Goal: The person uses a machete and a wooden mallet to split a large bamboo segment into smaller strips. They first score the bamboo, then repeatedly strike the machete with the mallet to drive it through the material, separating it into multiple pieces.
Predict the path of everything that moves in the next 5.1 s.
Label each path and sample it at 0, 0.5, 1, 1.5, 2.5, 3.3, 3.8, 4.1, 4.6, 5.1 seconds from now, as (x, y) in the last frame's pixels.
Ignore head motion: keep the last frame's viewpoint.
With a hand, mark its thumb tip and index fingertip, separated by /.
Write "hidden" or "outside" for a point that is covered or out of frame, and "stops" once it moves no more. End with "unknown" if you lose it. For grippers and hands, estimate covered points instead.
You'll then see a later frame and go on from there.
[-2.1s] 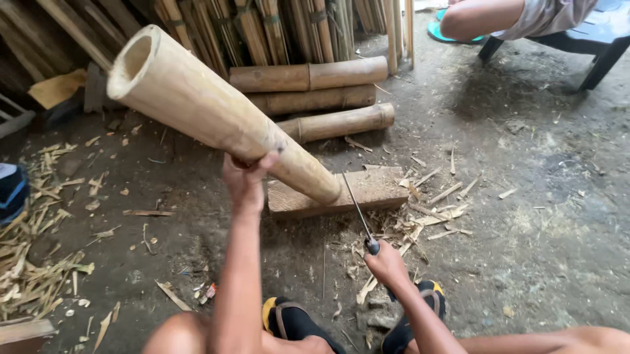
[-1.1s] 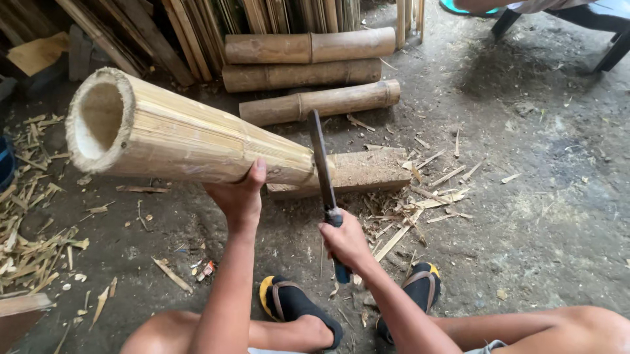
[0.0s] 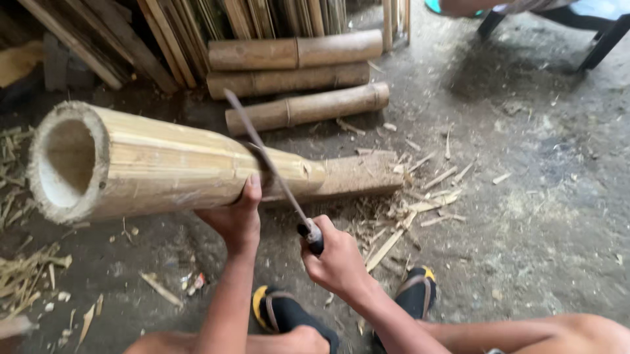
large hollow bamboo segment: (182, 167) (182, 165) (200, 170) (188, 186) (191, 162) (197, 190) (198, 180) (196, 176) (213, 180) (208, 164)
machete: (281, 182) (269, 168) (299, 167) (291, 179) (337, 192) (333, 189) (331, 198) (303, 178) (310, 184) (313, 180)
left hand: (253, 176)/(201, 162) (256, 178)/(210, 165) (264, 182)/(220, 167) (267, 198)/(225, 183) (273, 187)/(225, 172) (263, 195)/(204, 185) (270, 191)/(201, 177) (272, 188)/(209, 175) (269, 187)/(205, 176) (259, 173)/(185, 172)
right hand: (311, 238)/(315, 229) (306, 229)/(310, 220) (315, 224)/(320, 213) (318, 250)/(322, 240) (339, 224)/(341, 223) (337, 220)/(341, 212) (340, 232)/(342, 225) (315, 234)/(321, 223) (309, 233)/(317, 228) (316, 229)/(321, 217)

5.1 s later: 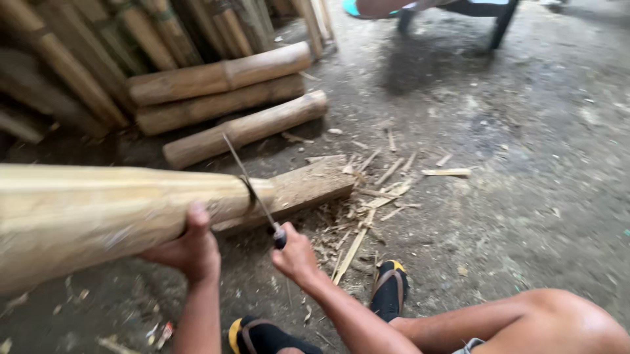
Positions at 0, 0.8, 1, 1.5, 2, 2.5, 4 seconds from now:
large hollow bamboo segment: (133, 211) (94, 225) (79, 225) (170, 128) (212, 147) (232, 150) (268, 166)
machete: (259, 200) (286, 215) (283, 207) (292, 172) (269, 171) stops
left hand: (191, 209)/(110, 224) (197, 212)/(112, 225) (194, 215)/(132, 215) (225, 157)/(178, 155) (226, 151)/(194, 153) (241, 219)/(235, 222) (258, 212)/(247, 204)
right hand: (275, 247)/(278, 234) (293, 248)/(295, 242) (299, 240)/(304, 232) (295, 206)/(306, 192) (240, 181)/(241, 165) (236, 211)/(256, 173) (266, 212)/(264, 186)

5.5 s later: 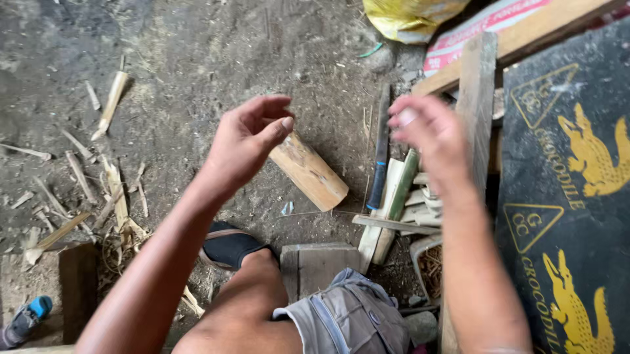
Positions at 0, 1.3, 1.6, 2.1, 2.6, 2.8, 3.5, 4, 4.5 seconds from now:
bamboo club mallet: hidden hidden hidden (445, 45) (424, 75) (426, 95) (337, 64) (294, 27) (34, 280)
yellow sack: (413, 18) (413, 18) (413, 18) outside (340, 52) (323, 78) (282, 16) stops
left hand: (288, 124)/(290, 102) outside (436, 59)/(433, 54) (372, 83)/(372, 55) (408, 145)/(404, 100) (391, 164)/(383, 118) (331, 138)/(331, 123) (283, 136)/(249, 113) (59, 265)/(13, 272)
right hand: (402, 116)/(396, 105) outside (413, 58)/(412, 53) (427, 80)/(428, 82) (402, 110)/(391, 120) (402, 128)/(393, 139) (350, 38)/(320, 59) (267, 40)/(260, 63) (65, 202)/(82, 230)

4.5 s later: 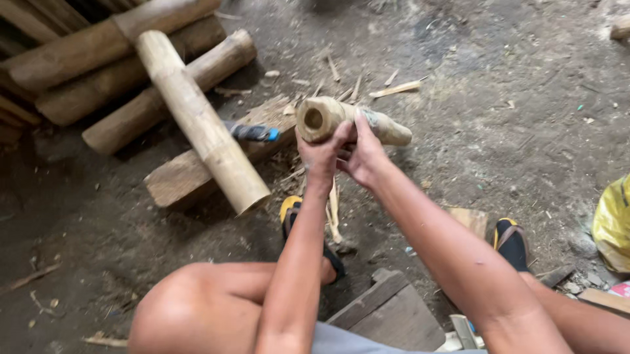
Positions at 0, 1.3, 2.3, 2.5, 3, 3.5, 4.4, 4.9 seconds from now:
large hollow bamboo segment: (200, 120) (200, 161) (238, 224) (222, 220) (154, 203) (132, 234) (158, 237) (137, 262)
machete: (246, 132) (246, 132) (246, 132) (246, 132) (232, 158) (218, 184) (236, 205) (195, 244)
bamboo club mallet: (356, 122) (290, 159) (308, 190) stops
left hand: (346, 128)/(321, 113) (244, 210)/(199, 208) (231, 241)/(215, 237) (237, 220)/(199, 233) (199, 240)/(149, 223) (166, 247)/(105, 241) (194, 253)/(133, 247) (183, 281)/(110, 268)
right hand: (360, 114)/(334, 130) (302, 222)/(321, 204) (243, 262)/(258, 232) (250, 283)/(262, 233) (205, 263)/(201, 236) (244, 193)/(238, 175) (247, 243)/(254, 236) (234, 334)/(228, 306)

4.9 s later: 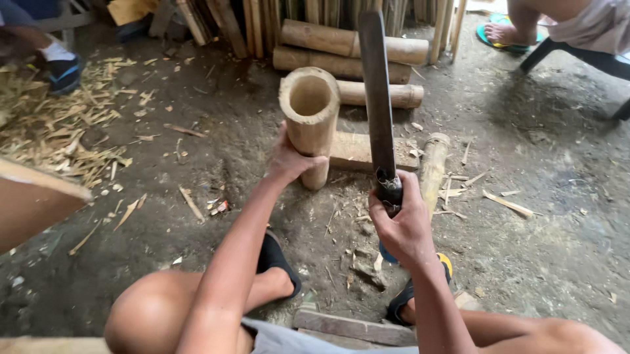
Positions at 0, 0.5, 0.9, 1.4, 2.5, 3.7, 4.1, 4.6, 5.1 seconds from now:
large hollow bamboo segment: (311, 128) (321, 145) (320, 143) (322, 142) (323, 127) (316, 128) (310, 124) (311, 131) (309, 112)
machete: (381, 133) (341, 154) (338, 154) (335, 160) (359, 188) (330, 186) (329, 170) (341, 170) (315, 160)
left hand: (329, 159)/(300, 117) (331, 160)/(310, 126) (329, 154)/(311, 127) (334, 170)/(308, 127) (334, 157)/(312, 106) (337, 237)/(339, 240) (338, 243)/(335, 239) (361, 251)/(338, 236) (337, 242)/(315, 227)
right hand: (373, 197)/(384, 178) (351, 231)/(364, 209) (348, 232)/(360, 212) (346, 238)/(360, 216) (361, 262)/(375, 242) (377, 165)/(372, 157) (334, 101)/(335, 80) (335, 99)/(323, 54) (415, 170)/(421, 169)

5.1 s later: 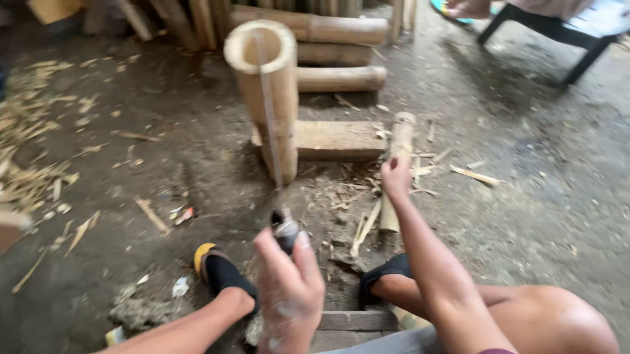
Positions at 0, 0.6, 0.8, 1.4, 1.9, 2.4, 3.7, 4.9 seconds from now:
machete: (275, 152) (274, 145) (263, 134) (252, 139) (230, 124) (220, 114) (216, 152) (228, 168)
bamboo club mallet: (398, 169) (399, 151) (425, 53) outside (243, 10) outside (407, 13) (270, 87)
left hand: (305, 237)/(281, 224) (297, 222)/(276, 212) (292, 206)/(276, 204) (268, 189)/(249, 189) (225, 188)/(213, 175) (193, 179)/(195, 170) (201, 209)/(194, 218) (206, 222)/(202, 220)
right hand: (384, 158)/(390, 156) (385, 182)/(387, 180) (371, 159)/(392, 139) (353, 126)/(363, 12) (348, 124)/(342, 39) (333, 39)/outside (319, 91)/(333, 34) (301, 168)/(296, 59)

